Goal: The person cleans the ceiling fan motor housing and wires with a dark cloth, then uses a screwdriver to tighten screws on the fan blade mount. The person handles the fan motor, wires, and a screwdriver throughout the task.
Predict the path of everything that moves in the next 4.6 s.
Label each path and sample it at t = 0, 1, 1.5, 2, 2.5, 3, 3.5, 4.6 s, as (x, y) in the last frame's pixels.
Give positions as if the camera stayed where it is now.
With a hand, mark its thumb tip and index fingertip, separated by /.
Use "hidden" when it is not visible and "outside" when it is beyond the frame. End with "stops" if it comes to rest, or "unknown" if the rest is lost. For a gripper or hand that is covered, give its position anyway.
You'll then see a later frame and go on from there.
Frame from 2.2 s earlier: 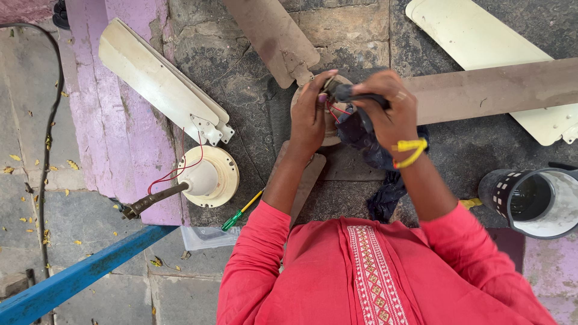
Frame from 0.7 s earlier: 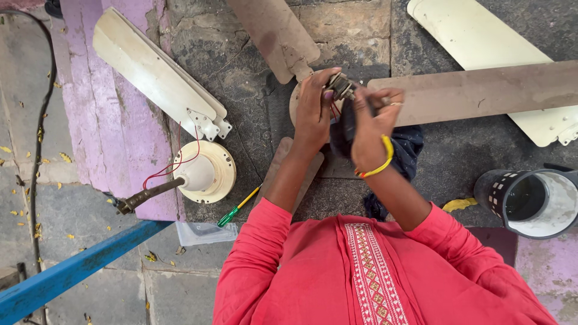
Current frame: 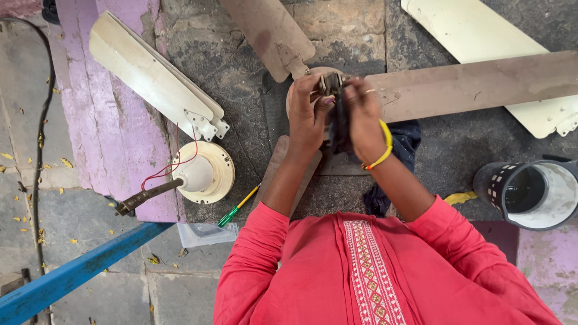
dark cloth: (396, 149) (396, 154) (390, 155) (356, 154) (354, 146) (385, 150) (402, 183) (364, 147)
left hand: (330, 95)/(320, 76) (335, 95)/(320, 72) (336, 132)/(320, 116) (333, 89)/(332, 71) (330, 102)/(324, 85) (340, 137)/(337, 129) (383, 198)/(384, 187) (321, 117)/(320, 116)
right hand: (347, 87)/(344, 82) (347, 97)/(350, 94) (350, 136)/(352, 132) (356, 83)/(358, 73) (364, 86)/(359, 77) (347, 144)/(353, 135) (427, 146)/(430, 148) (355, 101)/(355, 102)

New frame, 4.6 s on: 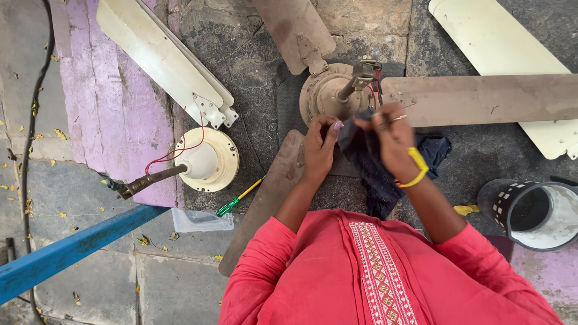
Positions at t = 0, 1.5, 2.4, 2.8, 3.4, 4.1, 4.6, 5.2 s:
dark cloth: (379, 161) (372, 149) (367, 142) (377, 152) (402, 158) (403, 148) (398, 149) (406, 155)
left hand: (337, 125)/(336, 123) (348, 104)/(351, 91) (347, 107)/(347, 89) (341, 115)/(342, 108) (364, 164)/(360, 163) (363, 129)/(361, 121) (348, 114)/(323, 94) (349, 112)/(337, 86)
right hand: (377, 115)/(376, 116) (363, 106)/(370, 97) (367, 105)/(373, 98) (364, 109)/(369, 106) (373, 156)/(375, 145) (370, 111)/(370, 97) (341, 104)/(351, 82) (331, 117)/(335, 98)

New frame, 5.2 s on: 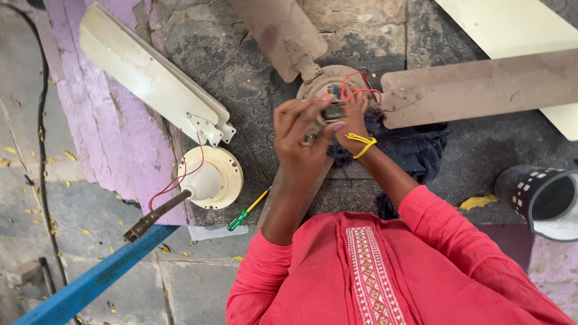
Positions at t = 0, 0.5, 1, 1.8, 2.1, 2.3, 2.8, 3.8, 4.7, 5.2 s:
dark cloth: (406, 152) (416, 157) (421, 163) (474, 181) (450, 174) (440, 169) stops
green and yellow screwdriver: (247, 210) (247, 210) (247, 210) (247, 210) (247, 210) (247, 210) (260, 185) (348, 196) (370, 176) (431, 142)
dusty brown ceiling fan: (332, 99) (347, 106) (349, 101) (340, 101) stops
left hand: (342, 124)/(326, 100) (342, 127)/(326, 103) (332, 109)/(314, 89) (310, 192)/(304, 184) (297, 204)/(291, 198) (265, 214)/(255, 209) (253, 194)/(245, 186) (336, 197)/(328, 178) (338, 164)/(332, 157) (324, 163)/(325, 160)
right hand: (325, 115)/(328, 95) (343, 121)/(343, 103) (366, 129)/(361, 109) (521, 142)/(536, 120) (449, 161)/(455, 152) (362, 200)/(357, 179) (299, 226)/(294, 212) (343, 197)/(342, 188) (373, 178)/(386, 169) (454, 138)/(504, 124)

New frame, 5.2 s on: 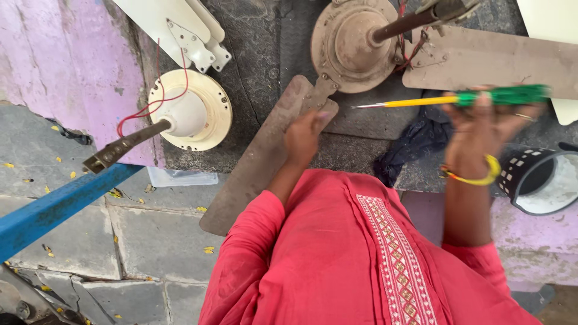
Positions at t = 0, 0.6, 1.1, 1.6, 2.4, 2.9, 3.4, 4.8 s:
green and yellow screwdriver: (452, 99) (373, 85) (365, 89) (353, 85) (356, 86) (363, 78) stops
left hand: (323, 117)/(324, 114) (338, 87)/(337, 73) (336, 86)/(337, 78) (337, 84)/(337, 72) (342, 81)/(340, 62) (355, 74)/(347, 65) (348, 74)/(342, 64) (343, 65)/(341, 58)
right hand: (482, 95)/(534, 83) (382, 94)/(421, 77) (372, 97)/(401, 84) (353, 90)/(363, 69) (367, 84)/(378, 68) (353, 77)/(365, 55) (360, 82)/(367, 57) (358, 85)/(364, 67)

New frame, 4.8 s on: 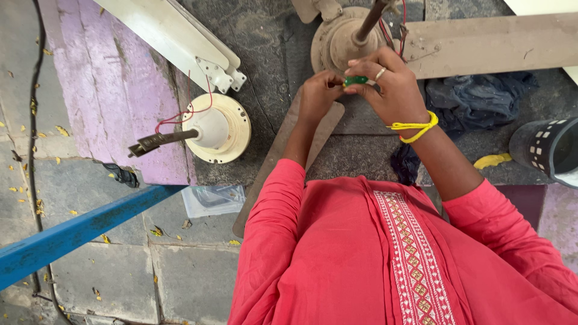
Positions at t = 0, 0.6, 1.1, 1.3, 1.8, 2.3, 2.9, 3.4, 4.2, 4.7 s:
green and yellow screwdriver: (349, 81) (347, 82) (343, 80) (346, 80) (379, 89) (397, 117) (387, 122) (382, 128) (389, 133) (377, 138)
small metal screw: hidden hidden hidden hidden hidden (324, 87) (341, 115) (346, 126) (360, 137) (375, 145)
left hand: (345, 87)/(342, 81) (342, 89)/(341, 79) (347, 87)/(340, 80) (348, 90)/(343, 75) (337, 97)/(337, 84) (324, 87)/(325, 82) (336, 115)/(342, 107) (343, 124)/(346, 122) (357, 133)/(359, 126) (369, 142)/(373, 142)
right hand: (350, 89)/(350, 72) (355, 89)/(353, 72) (353, 84)/(352, 69) (360, 81)/(355, 67) (399, 93)/(406, 80) (418, 122)/(427, 111) (404, 129)/(412, 122) (395, 141)/(404, 133) (395, 138)/(403, 125) (380, 147)/(385, 140)

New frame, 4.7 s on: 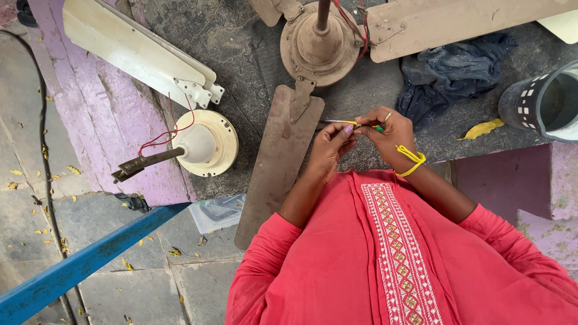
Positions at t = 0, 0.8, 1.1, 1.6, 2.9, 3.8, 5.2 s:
green and yellow screwdriver: (359, 124) (373, 122) (375, 125) (374, 121) (377, 119) (313, 55) (302, 59)
left hand: (347, 127)/(352, 127) (388, 139)/(387, 125) (420, 149)/(419, 135) (438, 147)/(435, 143) (340, 123)/(343, 119) (309, 91)/(305, 83) (315, 91)/(314, 82)
right hand: (358, 129)/(360, 122) (402, 128)/(396, 123) (434, 130)/(432, 126) (472, 115)/(476, 112) (395, 126)/(394, 112) (322, 64)/(323, 45) (312, 72)/(311, 50)

